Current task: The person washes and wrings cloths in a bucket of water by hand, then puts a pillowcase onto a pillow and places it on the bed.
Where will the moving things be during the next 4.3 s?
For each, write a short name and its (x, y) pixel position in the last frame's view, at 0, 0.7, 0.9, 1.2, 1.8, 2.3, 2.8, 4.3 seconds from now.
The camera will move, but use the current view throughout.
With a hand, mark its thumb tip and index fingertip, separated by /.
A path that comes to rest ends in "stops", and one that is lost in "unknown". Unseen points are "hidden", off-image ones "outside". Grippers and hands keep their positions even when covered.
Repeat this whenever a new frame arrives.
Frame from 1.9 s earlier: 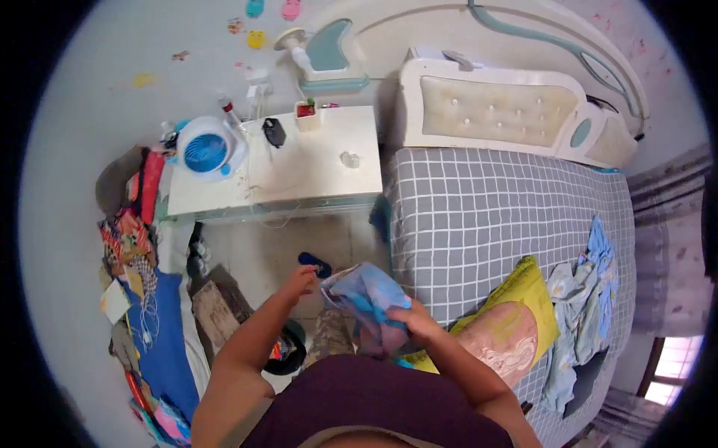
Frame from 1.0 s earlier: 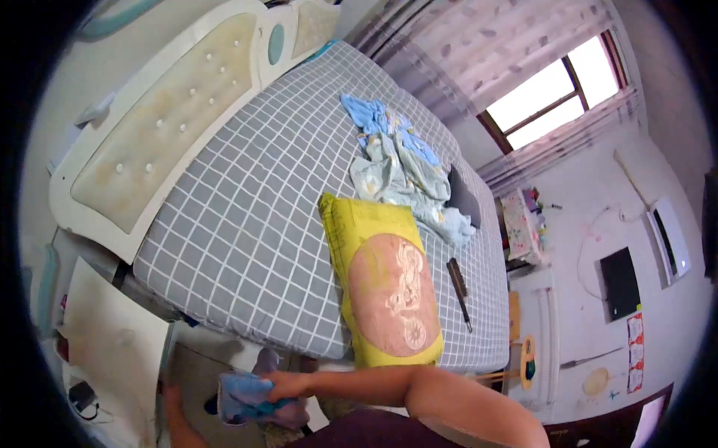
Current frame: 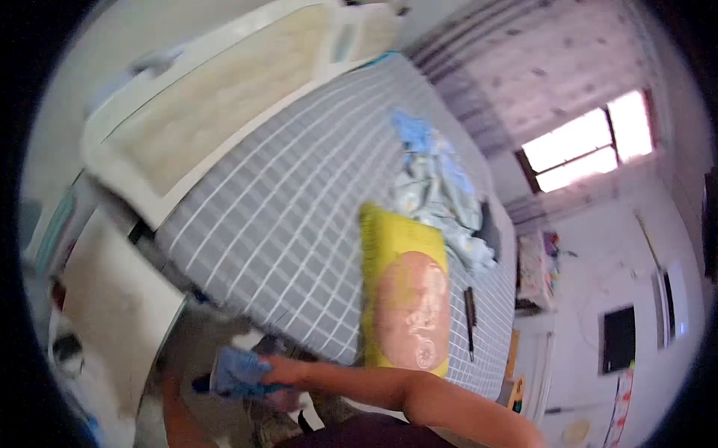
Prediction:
blue and pink floral pillow cover: (247, 375) (181, 371) (168, 366) (153, 341) (219, 340) (282, 334) (390, 338) (567, 349)
nightstand drawer: (159, 361) (167, 370) (163, 377) (163, 377) (166, 355) hidden hidden (178, 352)
left hand: (188, 358)/(168, 341) (162, 387)/(167, 376) (152, 391)/(153, 379) (170, 369)/(175, 368) (170, 360)/(172, 357) (173, 346)/(171, 338) (346, 300)/(337, 287) (545, 342)/(553, 309)
right hand: (264, 382)/(253, 368) (188, 362)/(179, 355) (175, 350)/(168, 344) (170, 334)/(169, 326) (229, 341)/(226, 335) (301, 321)/(295, 322) (433, 318)/(409, 311) (617, 286)/(623, 275)

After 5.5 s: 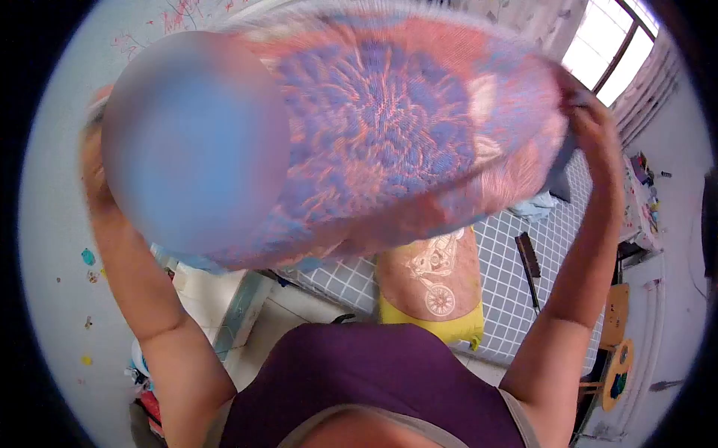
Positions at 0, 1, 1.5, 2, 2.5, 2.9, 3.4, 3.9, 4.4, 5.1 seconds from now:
blue and pink floral pillow cover: (353, 140) (450, 199) (434, 244) (431, 261) (431, 253) (429, 252) (424, 250) (423, 256) (424, 253) (424, 264)
yellow pillow with motorcycle print: (426, 248) (426, 248) hidden hidden hidden (417, 262) (414, 265) (407, 276) stops
left hand: (117, 103)/(138, 78) (399, 264)/(407, 258) (400, 332)/(402, 330) (389, 353)/(387, 351) (395, 268)/(379, 266) (401, 266)/(400, 270) (412, 316)/(410, 316) (356, 198)/(351, 200) (349, 177)/(346, 181) (323, 250)/(322, 257)
right hand: (570, 101)/(563, 93) (553, 214)/(546, 210) (513, 294)/(511, 298) (499, 331)/(498, 334) (480, 291)/(484, 295) (479, 278)/(477, 285) (486, 240)/(494, 235) (485, 327)/(474, 332) (485, 344)/(482, 349) (477, 345)/(476, 349)

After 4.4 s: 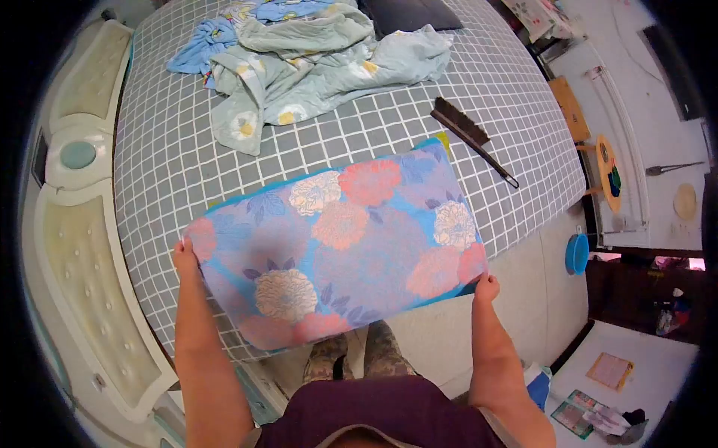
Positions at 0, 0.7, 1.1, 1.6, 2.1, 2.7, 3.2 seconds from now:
blue and pink floral pillow cover: (339, 244) (349, 244) (345, 252) (346, 245) (372, 232) (396, 213) (380, 213)
left hand: (186, 238)/(190, 241) (246, 332)/(252, 335) (233, 337)/(231, 343) (225, 283)/(234, 281) (235, 257)/(219, 253) (365, 211)/(362, 188) (368, 197)/(363, 174)
right hand: (483, 273)/(482, 278) (474, 275)/(475, 278) (470, 283)/(470, 287) (470, 249)/(470, 251) (452, 177)/(449, 181) (467, 150)/(467, 155) (436, 174)/(444, 157)

